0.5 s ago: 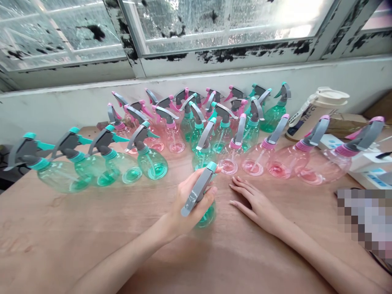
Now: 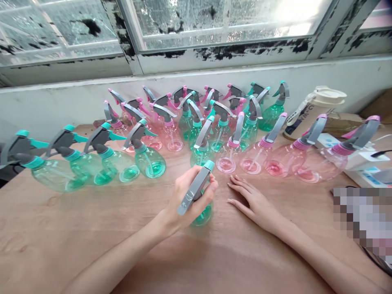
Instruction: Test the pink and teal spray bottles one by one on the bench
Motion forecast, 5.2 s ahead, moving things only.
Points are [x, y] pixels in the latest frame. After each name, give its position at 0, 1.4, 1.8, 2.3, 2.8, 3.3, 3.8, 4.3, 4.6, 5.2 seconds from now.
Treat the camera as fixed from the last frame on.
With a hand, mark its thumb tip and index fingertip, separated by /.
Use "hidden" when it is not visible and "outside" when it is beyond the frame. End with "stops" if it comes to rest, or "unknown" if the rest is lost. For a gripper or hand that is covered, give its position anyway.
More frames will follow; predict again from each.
left hand: [214, 184]/[214, 183] [209, 187]/[216, 180] [207, 189]/[212, 169] [209, 186]/[213, 168] [210, 189]/[214, 163] [209, 188]/[212, 189] [209, 187]/[211, 173] [208, 187]/[212, 172] [210, 184]/[214, 171] [212, 188]/[205, 165]

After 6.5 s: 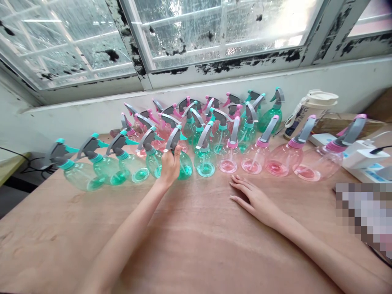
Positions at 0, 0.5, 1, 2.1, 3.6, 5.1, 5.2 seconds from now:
teal spray bottle: [203, 154] [203, 154] [203, 154] [215, 211] [214, 200] stops
left hand: [179, 145]/[183, 149] [179, 164]/[164, 147] [206, 160]/[197, 148] [227, 222]/[208, 198] [223, 181]/[227, 179] [222, 182]/[226, 176] [221, 180]/[224, 180]

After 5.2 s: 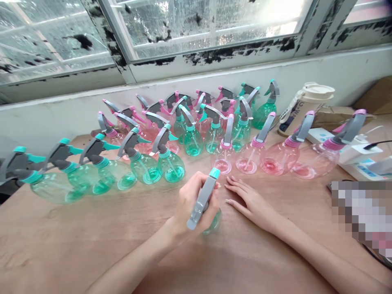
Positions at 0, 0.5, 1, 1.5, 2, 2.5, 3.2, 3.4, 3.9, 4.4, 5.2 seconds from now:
teal spray bottle: [208, 212] [206, 207] [208, 208] [208, 208] [208, 208] [199, 195] [203, 197] [203, 197] [203, 199] stops
left hand: [215, 191]/[218, 191] [211, 189]/[209, 169] [214, 193]/[214, 174] [215, 193]/[214, 175] [217, 190]/[218, 183] [206, 177]/[205, 161] [210, 180]/[212, 166] [210, 181]/[211, 168] [210, 179]/[211, 175] [210, 182]/[208, 167] [208, 183]/[209, 168]

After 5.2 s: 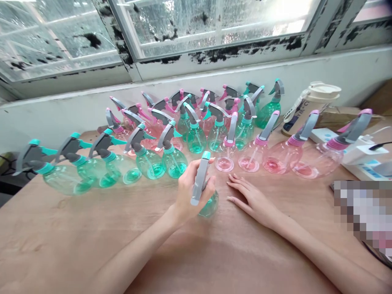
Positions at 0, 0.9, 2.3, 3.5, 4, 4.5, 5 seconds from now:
teal spray bottle: [205, 194] [204, 193] [198, 149] stops
pink spray bottle: [227, 149] [227, 149] [227, 149] [223, 197] [225, 207] [225, 204] [218, 198]
left hand: [211, 178]/[212, 163] [211, 176]/[210, 161] [205, 154]/[190, 133] [231, 200]/[225, 176] [243, 200]/[235, 166] [238, 191]/[237, 180] [223, 180]/[226, 167]

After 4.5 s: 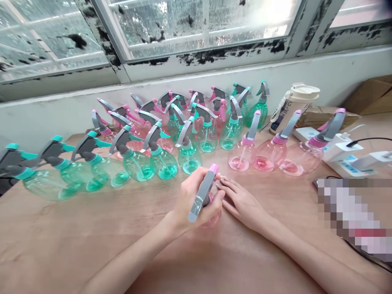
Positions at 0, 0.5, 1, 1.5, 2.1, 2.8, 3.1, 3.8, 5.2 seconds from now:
pink spray bottle: [208, 205] [201, 199] [197, 195] [197, 195] [197, 194] [197, 193] [197, 193] [196, 195] [200, 197]
left hand: [220, 191]/[220, 180] [207, 181]/[209, 168] [205, 181]/[207, 165] [207, 184]/[208, 165] [205, 178]/[208, 167] [208, 180]/[207, 163] [207, 181]/[207, 165] [207, 179]/[206, 178] [209, 183]/[211, 164]

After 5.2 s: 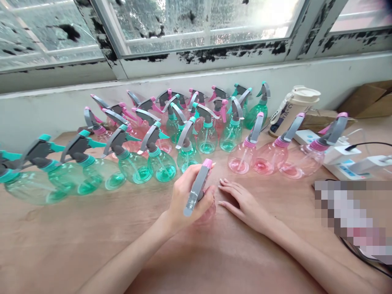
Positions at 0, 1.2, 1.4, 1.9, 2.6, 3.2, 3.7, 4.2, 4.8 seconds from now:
pink spray bottle: [202, 203] [202, 200] [202, 200] [202, 200] [202, 201] [201, 199] [217, 158] [215, 153] [215, 153]
pink spray bottle: [244, 151] [244, 151] [244, 151] [244, 151] [244, 151] [244, 151] [244, 151] [244, 150] [233, 193]
left hand: [211, 187]/[214, 167] [212, 184]/[212, 167] [211, 183]/[212, 168] [211, 184]/[213, 169] [217, 189]/[211, 167] [205, 200]/[201, 193] [224, 157]/[218, 153] [220, 170]/[206, 148] [205, 220]/[203, 197]
right hand: [222, 203]/[217, 188] [222, 205]/[218, 188] [222, 205]/[218, 189] [222, 205]/[218, 188] [223, 205]/[219, 186] [223, 202]/[219, 186] [260, 164]/[260, 156] [237, 152]/[251, 138] [224, 200]/[236, 186]

